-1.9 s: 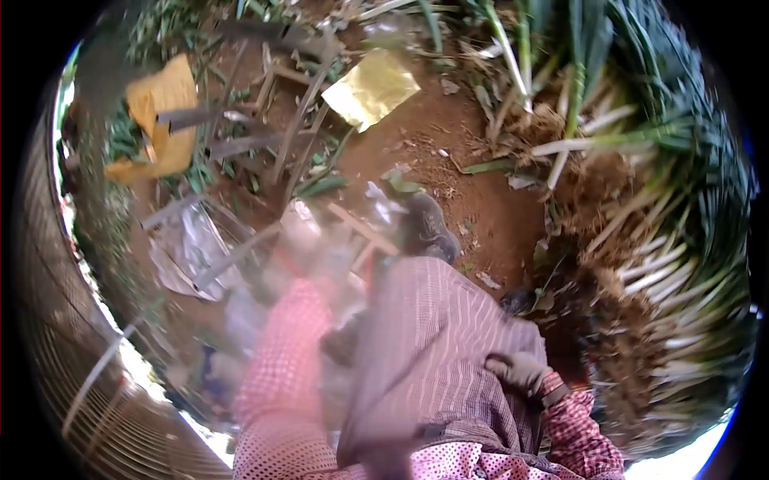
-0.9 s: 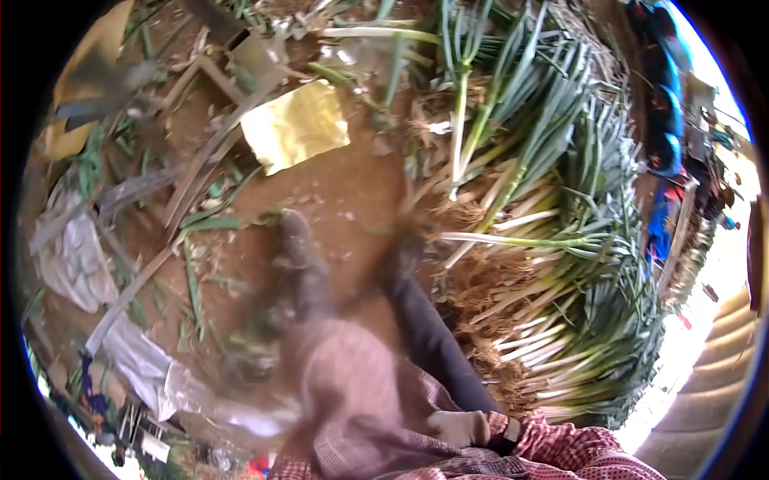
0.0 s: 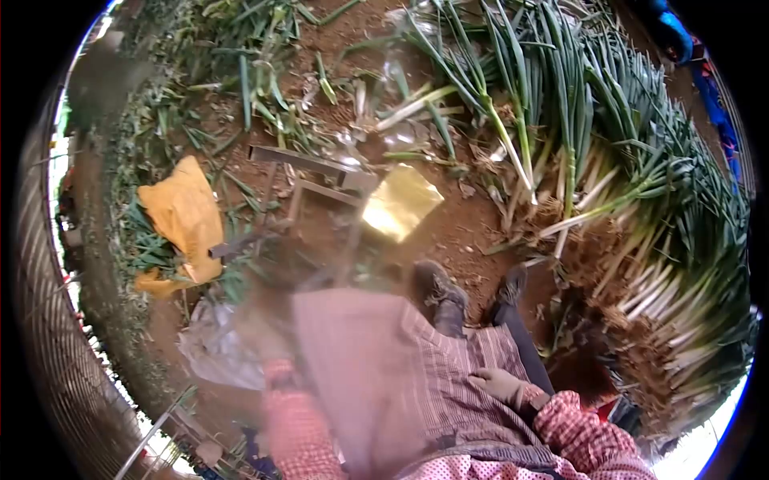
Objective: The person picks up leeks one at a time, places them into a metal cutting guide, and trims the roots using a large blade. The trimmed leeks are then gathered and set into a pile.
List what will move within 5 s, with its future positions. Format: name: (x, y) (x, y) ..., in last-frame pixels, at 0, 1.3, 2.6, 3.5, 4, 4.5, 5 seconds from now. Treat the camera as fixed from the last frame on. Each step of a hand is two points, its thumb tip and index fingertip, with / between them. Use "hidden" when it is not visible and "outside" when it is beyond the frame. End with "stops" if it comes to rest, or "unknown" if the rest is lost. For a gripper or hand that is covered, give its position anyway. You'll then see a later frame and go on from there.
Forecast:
leek with long white stem: (595, 214) (595, 214) (595, 214) (595, 214) (595, 214) (574, 199) (563, 193)
left hand: (264, 303)/(259, 304) (505, 362)/(503, 346) (501, 357)/(497, 339) outside (590, 309)/(592, 294) (565, 285)/(562, 282) (565, 279)/(562, 282)
right hand: (468, 380)/(469, 377) (506, 411)/(490, 408) (507, 328)/(506, 315) (533, 384)/(536, 379) (581, 234)/(582, 239) (596, 271)/(592, 264) (610, 291)/(608, 287)

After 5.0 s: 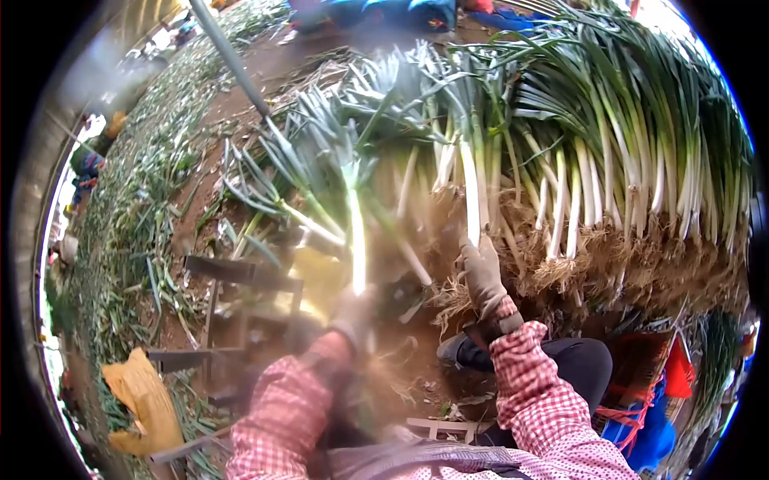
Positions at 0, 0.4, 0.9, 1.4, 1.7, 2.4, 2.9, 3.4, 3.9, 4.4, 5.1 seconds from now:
leek with long white stem: (356, 216) (377, 253) (367, 240) (346, 215) (319, 224) (357, 278) (416, 251) (563, 327) (587, 362) (577, 371) (608, 361)
leek with long white stem: (467, 162) (376, 258) (398, 254) (464, 163) (430, 166) (362, 274) (414, 257) (589, 326) (584, 395) (569, 427) (602, 422)
left hand: (373, 283)/(373, 290) (383, 318)/(387, 325) (370, 306)/(377, 303) (351, 282)/(354, 285) (342, 282)/(342, 286) (387, 311)/(380, 322) (389, 324)/(372, 306) (381, 373)/(373, 348) (535, 416)/(542, 337) (485, 397)/(496, 393) (514, 438)/(519, 419)
right hand: (463, 246)/(462, 244) (387, 334)/(391, 319) (418, 336)/(418, 327) (454, 221)/(465, 213) (412, 249)/(418, 239) (379, 352)/(388, 347) (493, 323)/(495, 313) (713, 344)/(716, 338) (728, 363)/(725, 361) unknown

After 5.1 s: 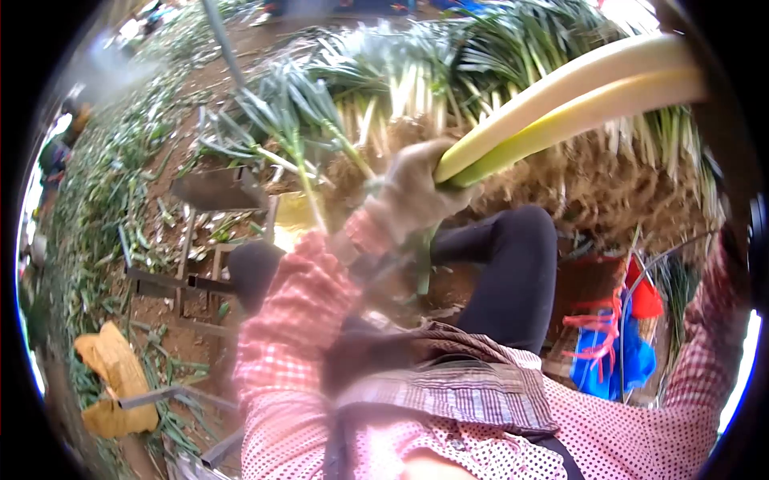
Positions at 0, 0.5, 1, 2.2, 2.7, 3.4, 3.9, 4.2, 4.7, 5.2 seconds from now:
leek with long white stem: (529, 142) (97, 281) (238, 287) (225, 275) stops
leek with long white stem: (517, 114) (97, 269) (241, 282) (233, 273) stops
pair of leeks: hidden hidden hidden (411, 83) (378, 146) (110, 270) (229, 278) (232, 268) (241, 254) (241, 254)
left hand: (473, 183)/(469, 160) (84, 318)/(74, 311) (235, 297)/(220, 301) (202, 227)/(196, 229) (369, 135)/(368, 146) (54, 329)/(54, 294) (193, 292)/(187, 294) (232, 287)/(221, 288) (291, 238)/(278, 239) (178, 218)/(174, 224)
right hand: (625, 78)/(620, 62) (171, 183)/(171, 178) (237, 221)/(235, 221) (399, 109)/(413, 103) (378, 210)/(390, 192) (189, 245)/(179, 224) (225, 215)/(218, 212) (231, 216)/(227, 210) (389, 112)/(404, 103) (394, 117)/(399, 114)

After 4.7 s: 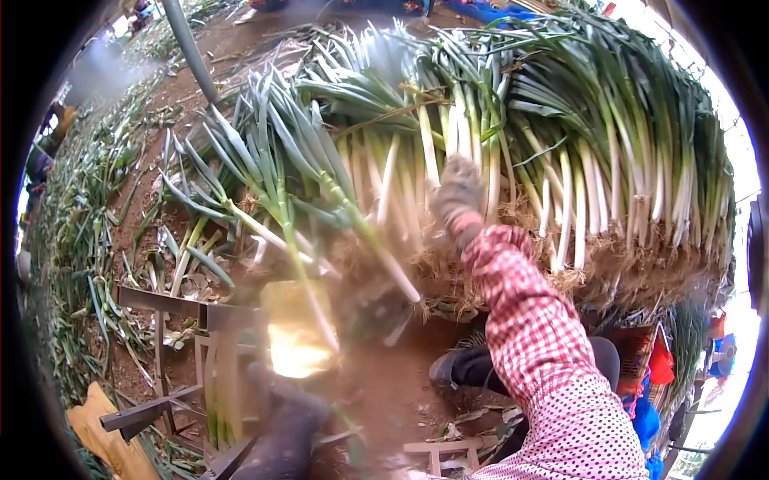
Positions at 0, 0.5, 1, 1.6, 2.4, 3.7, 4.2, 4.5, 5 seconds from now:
leek with bright white stem: (463, 132) (456, 122) (312, 292) (309, 286) (330, 363) (640, 445) outside outside (213, 419)
leek with long white stem: hidden hidden (486, 139) (370, 256) (341, 358) (654, 416) outside (127, 479) (200, 412)
left hand: (294, 371)/(276, 367) (156, 479)/(146, 454) (353, 318)/(353, 321) (351, 327)/(350, 332) (378, 395)/(387, 371) (561, 430)/(602, 365) outside unknown
right hand: (429, 181)/(452, 167) (448, 205)/(451, 194) (456, 191)/(464, 179) (384, 346)/(391, 321) (383, 431)/(386, 431) (708, 407)/(710, 400) unknown

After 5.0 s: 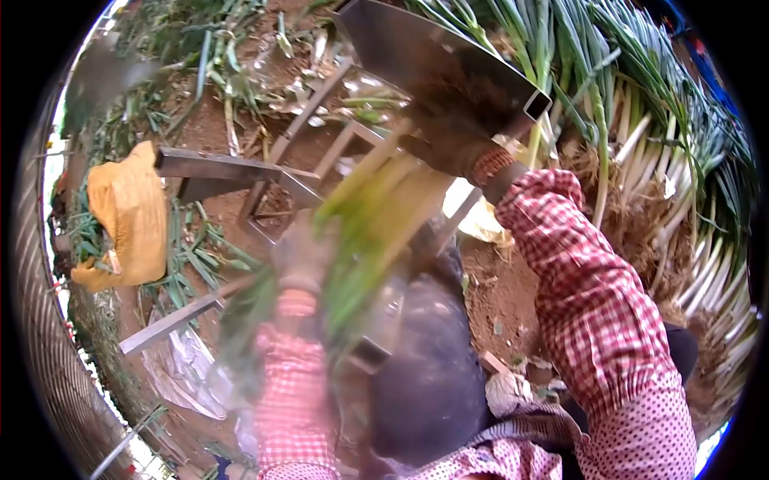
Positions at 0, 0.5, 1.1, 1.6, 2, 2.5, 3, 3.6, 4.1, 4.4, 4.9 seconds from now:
leek with bright white stem: (367, 222) (393, 191) stops
leek with long white stem: (351, 204) (379, 180) stops
thin leek: hidden hidden (704, 178) hidden (676, 194) hidden hidden hidden hidden hidden hidden
thick leek with bent leaf: hidden (688, 205) (688, 205) (690, 202) (713, 215) (629, 227) (638, 186) (695, 146) (650, 182) (629, 217) (644, 249)
leek with long white stem: hidden hidden hidden hidden (680, 152) (680, 152) (680, 152) (678, 137) (668, 219) (636, 233) (654, 261)
left hand: (326, 218)/(306, 218) (324, 206)/(309, 202) (683, 223)/(671, 217) (720, 143)/(711, 149) (655, 248)/(649, 256) (584, 281)/(584, 275) (625, 258)/(622, 256) (678, 242)/(664, 225) (625, 261)/(624, 260) (593, 286)/(597, 281) (621, 350)/(607, 342)
right hand: (414, 131)/(404, 104) (627, 195)/(627, 188) (677, 216)/(671, 206) (667, 238)/(673, 243) (684, 251)/(688, 252) (606, 306)/(603, 297) (638, 269)/(634, 256) (660, 165)/(662, 167) (633, 268)/(629, 258) (608, 292)/(591, 286) (609, 294)/(595, 294)

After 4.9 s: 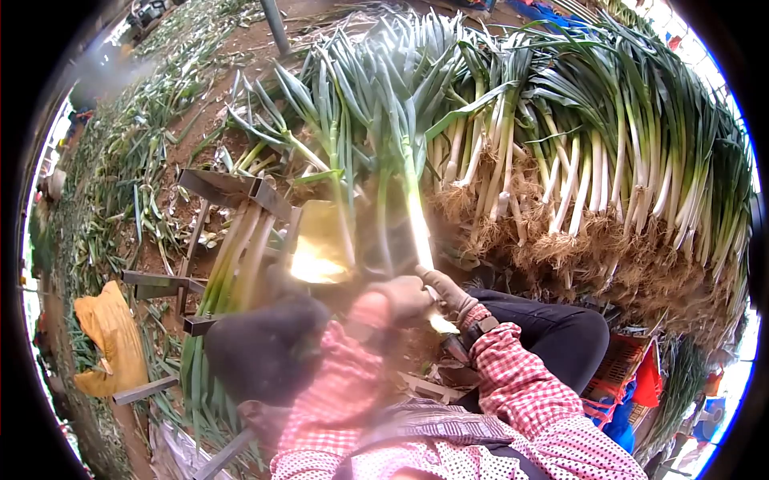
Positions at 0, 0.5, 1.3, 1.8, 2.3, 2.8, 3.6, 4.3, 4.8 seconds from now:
thick leek with bent leaf: (416, 214) (448, 281) (469, 284) (481, 303) (457, 301) (454, 308) (466, 312) (591, 388) (102, 311)
leek with long white stem: (421, 216) (446, 279) (445, 291) (442, 289) (424, 288) (424, 295) (444, 299) (603, 360) (106, 288)
left hand: (430, 304)/(421, 306) (410, 231)/(402, 229) (347, 243)/(339, 240) (484, 367)/(436, 364) (437, 384)/(432, 377) (449, 368)/(435, 364) (400, 286)/(388, 231) (527, 305)/(521, 297) (112, 322)/(106, 320)
right hand: (415, 268)/(405, 275) (465, 383)/(459, 368) (469, 369)/(456, 354) (441, 341)/(437, 345) (428, 327)/(420, 334) (419, 330)/(406, 338) (476, 358)/(456, 345) (633, 470)/(654, 426) (173, 245)/(160, 233)

